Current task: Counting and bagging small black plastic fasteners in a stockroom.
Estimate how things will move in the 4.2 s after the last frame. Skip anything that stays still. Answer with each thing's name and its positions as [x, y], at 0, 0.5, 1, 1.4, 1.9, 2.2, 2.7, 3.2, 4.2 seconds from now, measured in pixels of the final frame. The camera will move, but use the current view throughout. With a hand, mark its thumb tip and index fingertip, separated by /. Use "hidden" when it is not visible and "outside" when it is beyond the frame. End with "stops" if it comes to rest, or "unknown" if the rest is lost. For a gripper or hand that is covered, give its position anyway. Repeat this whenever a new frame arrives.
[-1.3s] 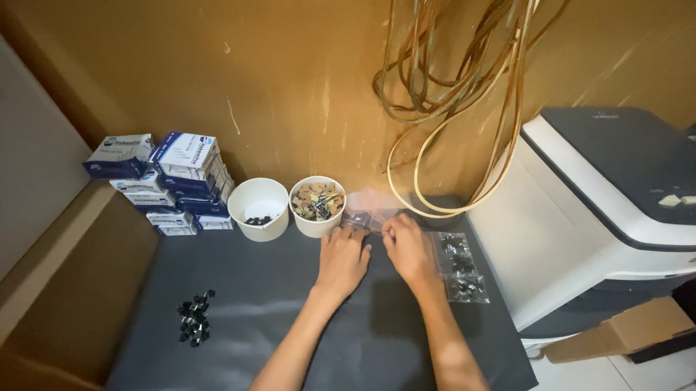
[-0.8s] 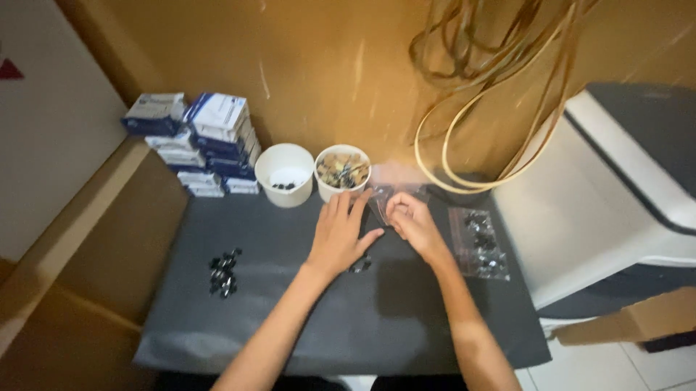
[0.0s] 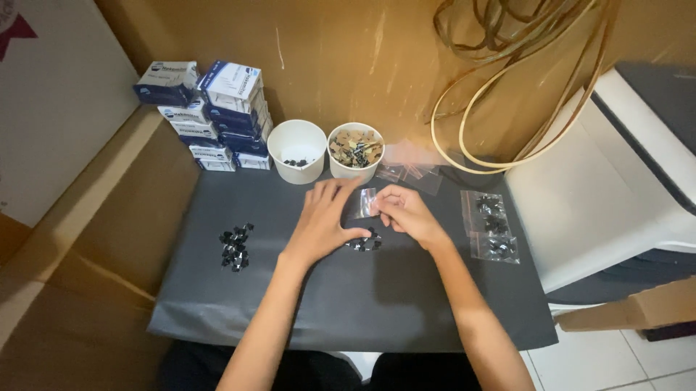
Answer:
small clear zip bag: [367, 203] [365, 204] [366, 208] [371, 219] [364, 217] [365, 213] [367, 210] [359, 199] [335, 193]
left hand: [370, 239]/[362, 178] [373, 224]/[364, 190] [372, 224]/[370, 191] [383, 237]/[386, 205] [378, 228]/[377, 201] [374, 226]/[374, 200] [375, 224]/[375, 198] [367, 213]/[359, 187] [322, 172]/[349, 176]
right hand: [377, 203]/[376, 204] [373, 204]/[371, 203] [373, 206]/[369, 201] [364, 218]/[359, 209] [365, 212]/[355, 205] [366, 215]/[361, 198] [369, 205]/[369, 199] [379, 198]/[370, 201] [373, 203]/[369, 196]

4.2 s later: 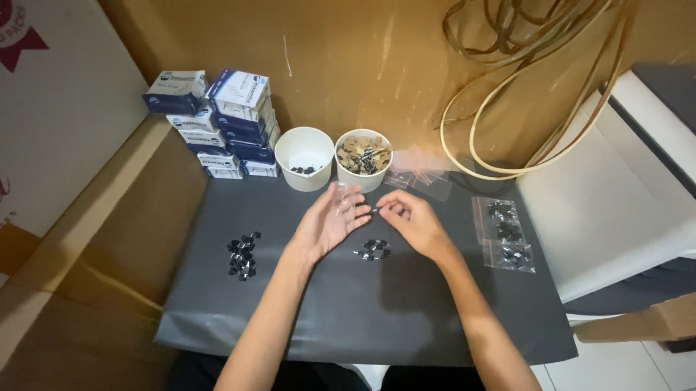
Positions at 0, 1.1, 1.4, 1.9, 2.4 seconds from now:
small clear zip bag: [345, 203] [365, 224] [365, 225] [356, 220] [345, 209]
small black plastic fastener: [374, 210] hidden hidden [354, 231] [341, 224]
left hand: [332, 182]/[359, 186] [364, 212]/[382, 210] [363, 208]/[381, 212] [353, 192]/[380, 204] [327, 179]/[363, 190]
right hand: [384, 213]/[380, 206] [383, 214]/[378, 203] [380, 215]/[375, 212] [391, 199]/[395, 177] [370, 251]/[372, 243]

